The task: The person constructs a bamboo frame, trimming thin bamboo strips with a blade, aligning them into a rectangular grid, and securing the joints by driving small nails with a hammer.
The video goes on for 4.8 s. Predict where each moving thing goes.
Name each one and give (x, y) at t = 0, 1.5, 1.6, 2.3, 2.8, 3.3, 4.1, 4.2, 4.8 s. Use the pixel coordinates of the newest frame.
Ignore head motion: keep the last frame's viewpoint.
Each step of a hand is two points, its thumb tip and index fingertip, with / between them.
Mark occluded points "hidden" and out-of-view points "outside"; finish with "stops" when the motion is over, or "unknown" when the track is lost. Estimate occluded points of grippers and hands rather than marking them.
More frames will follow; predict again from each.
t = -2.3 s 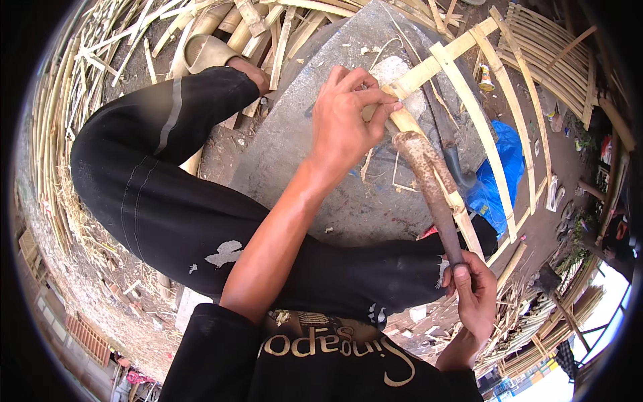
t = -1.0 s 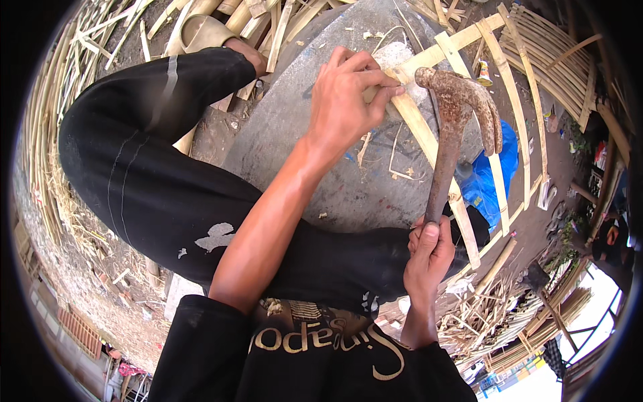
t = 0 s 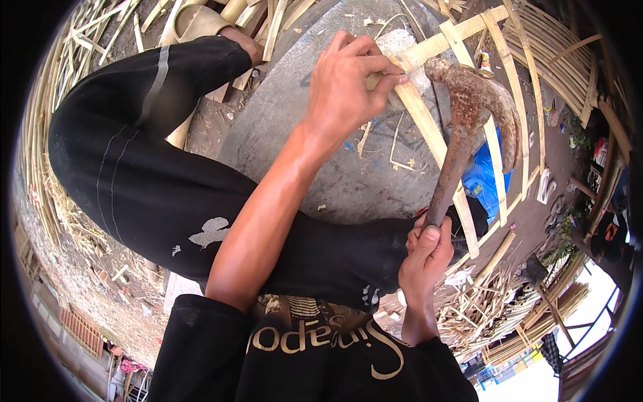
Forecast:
rusty claw hammer: (461, 143) (438, 74) (437, 74) (467, 84) (431, 131) (474, 116) (459, 122) stops
bamboo grid frame: (488, 121) (494, 132) (495, 132) (491, 127) (489, 118) (495, 130) (493, 132) stops
flat bamboo strip: (437, 149) (454, 171) (455, 171) (433, 135) (448, 142) (445, 142) (437, 145) stops
left hand: (393, 79)/(391, 70) (394, 104)/(393, 58) (394, 103)/(393, 57) (406, 104)/(335, 54) (406, 104)/(358, 105) (408, 104)/(356, 108) (413, 109)/(359, 107) stops
right hand: (425, 218)/(418, 221) (418, 113)/(420, 124) (418, 112)/(420, 123) (449, 146)/(426, 154) (424, 199)/(416, 210) (452, 164)/(455, 166) (445, 169)/(453, 168) stops

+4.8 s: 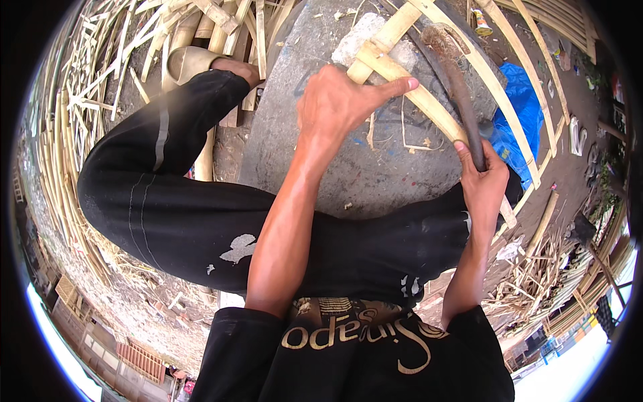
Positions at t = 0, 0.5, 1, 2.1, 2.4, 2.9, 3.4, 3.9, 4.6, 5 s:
rusty claw hammer: (462, 93) (461, 92) (473, 117) (485, 127) (439, 114) (441, 103) (536, 138) (507, 118) (444, 100) (436, 103)
bamboo grid frame: (499, 95) (496, 93) (499, 92) (493, 90) (489, 87) (490, 84) (483, 78) (489, 83) (493, 88) (494, 85)
flat bamboo strip: (446, 123) (445, 122) (449, 122) (448, 125) (455, 133) (459, 135) (444, 120) (449, 125) (460, 139) (457, 133)
left hand: (411, 93)/(355, 104) (416, 96)/(354, 105) (416, 95)/(355, 98) (419, 95)/(362, 96) (418, 96)/(364, 94) (418, 93)/(368, 90) (419, 96)/(369, 91) (416, 95)/(365, 89) (415, 93)/(360, 93) (415, 95)/(364, 99)
right hand: (459, 144)/(466, 140) (460, 143)/(466, 142) (461, 175)/(460, 181) (457, 189)/(453, 194) (451, 181)/(454, 190) (454, 178)/(455, 188) (471, 203)/(466, 197) (453, 186)/(450, 192) (443, 174)/(442, 189) (446, 170)/(441, 188)

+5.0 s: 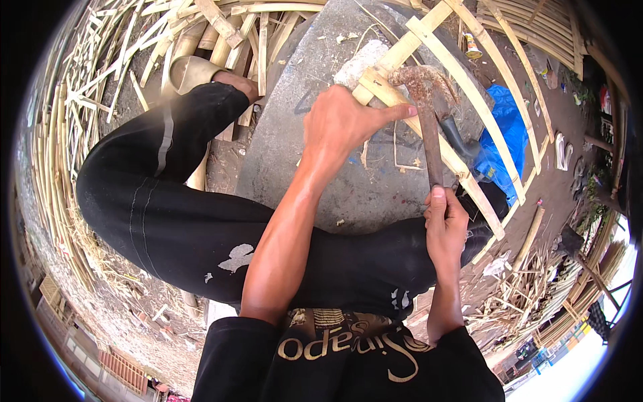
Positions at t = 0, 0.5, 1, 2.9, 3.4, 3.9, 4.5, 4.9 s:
rusty claw hammer: (428, 126) (425, 87) (425, 95) hidden (459, 176) (454, 162) (399, 212) (397, 192)
bamboo grid frame: (482, 109) (486, 111) (486, 110) (484, 111) (479, 103) (479, 110) (483, 118) (480, 123)
flat bamboo strip: (447, 154) (435, 146) (439, 149) (444, 152) (432, 148) (435, 155) (436, 156) (441, 166)
left hand: (409, 117)/(360, 120) (402, 116)/(358, 119) (404, 117)/(361, 113) (408, 115)/(368, 108) (397, 116)/(365, 119) (394, 115)/(360, 114) (391, 112)/(356, 111) (388, 110)/(352, 110)
right hand: (436, 188)/(430, 206) (451, 148)/(467, 137) (470, 152)/(485, 135) (596, 62)/(596, 60) (478, 215)/(487, 211) (470, 202)/(474, 200) (434, 241)/(449, 235) (429, 215)/(439, 202)

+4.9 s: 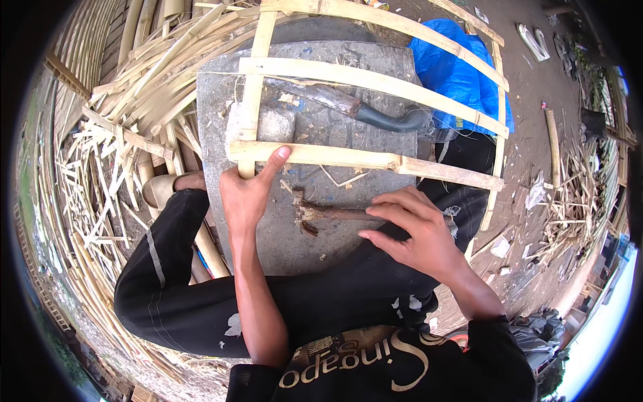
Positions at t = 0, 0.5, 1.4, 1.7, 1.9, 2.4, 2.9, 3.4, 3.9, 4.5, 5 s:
bamboo grid frame: (392, 88) (381, 85) (349, 78) (336, 71) (338, 73) (332, 74) (347, 76) (339, 74) (332, 69) (349, 76) (337, 83)
flat bamboo strip: (377, 161) (370, 162) (354, 169) (332, 153) (344, 156) (331, 173) (326, 200) (318, 183) (331, 160) (331, 157) (359, 180)
left hand: (284, 152)/(265, 166) (285, 153)/(269, 164) (296, 164)/(278, 177) (295, 158)/(277, 174) (297, 161)/(274, 173) (298, 171)/(276, 169) (298, 194)/(273, 192) (302, 181)/(281, 177) (296, 159)/(279, 174) (293, 155)/(277, 174) (285, 156)/(270, 178)
right hand: (374, 226)/(380, 207) (379, 239)/(378, 230) (375, 181)/(380, 174) (384, 158)/(375, 149) (390, 139)/(383, 133) (402, 174)/(387, 167) (391, 230)/(380, 229) (391, 203)/(386, 194) (390, 161)/(384, 153) (295, 138)/(285, 128) (259, 136)/(253, 136)

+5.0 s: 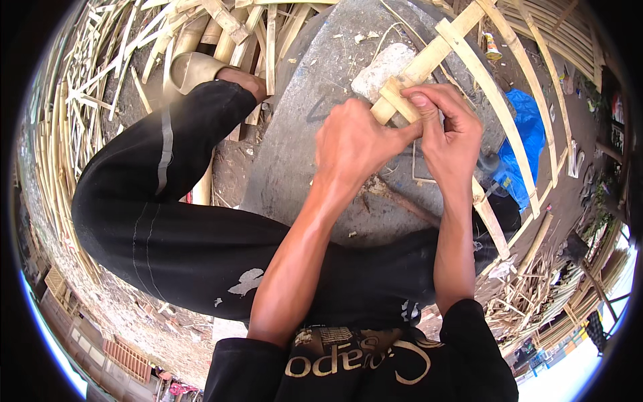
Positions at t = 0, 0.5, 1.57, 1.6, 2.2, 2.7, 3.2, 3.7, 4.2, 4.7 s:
rusty claw hammer: (410, 206) (410, 206) (403, 198) (403, 200) (394, 207) (459, 250) (488, 265) (496, 274) (554, 193) (464, 165)
bamboo grid frame: (501, 114) (506, 126) (512, 133) (512, 133) (513, 140) (510, 134) (510, 128) (511, 129) (503, 115) (498, 114)
flat bamboo strip: (476, 196) (472, 187) (456, 161) (455, 162) (456, 164) (456, 161) (457, 166) (456, 164) (456, 159) (447, 150)
left hand: (412, 127)/(367, 132) (406, 123)/(368, 127) (427, 131)/(376, 128) (427, 131)/(376, 128) (426, 131)/(378, 129) (429, 130)/(378, 127) (426, 130)/(376, 127) (426, 128)/(379, 125) (432, 127)/(382, 127) (431, 126)/(381, 130)
right hand: (417, 95)/(410, 90) (417, 104)/(405, 89) (400, 212)/(413, 203) (401, 212)/(412, 202) (395, 220)/(403, 204) (442, 259)/(453, 241) (467, 278)/(473, 241) (482, 290)/(499, 253) (558, 208)/(498, 219) (481, 168)/(449, 201)

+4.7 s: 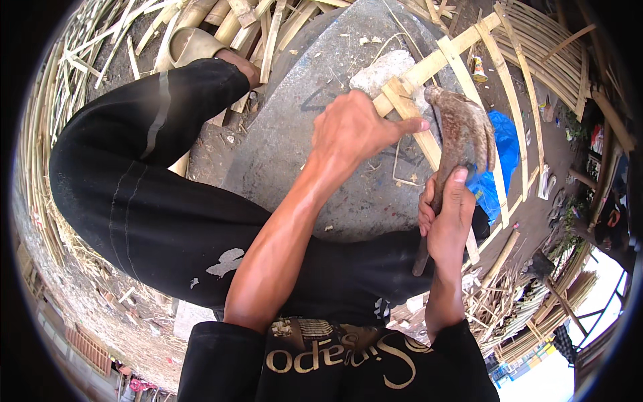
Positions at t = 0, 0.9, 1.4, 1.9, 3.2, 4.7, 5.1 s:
rusty claw hammer: (449, 166) (462, 181) (432, 180) (435, 187) (440, 160) (443, 161) (491, 195)
flat bamboo strip: (432, 153) (438, 161) (446, 174) (438, 159) (426, 144) (432, 141) (445, 158)
right hand: (466, 168)/(431, 198) (469, 184)/(421, 203) (453, 179)/(410, 206) (457, 189)/(413, 216) (458, 166)/(422, 194) (471, 188)/(429, 204) (490, 194)/(440, 207)

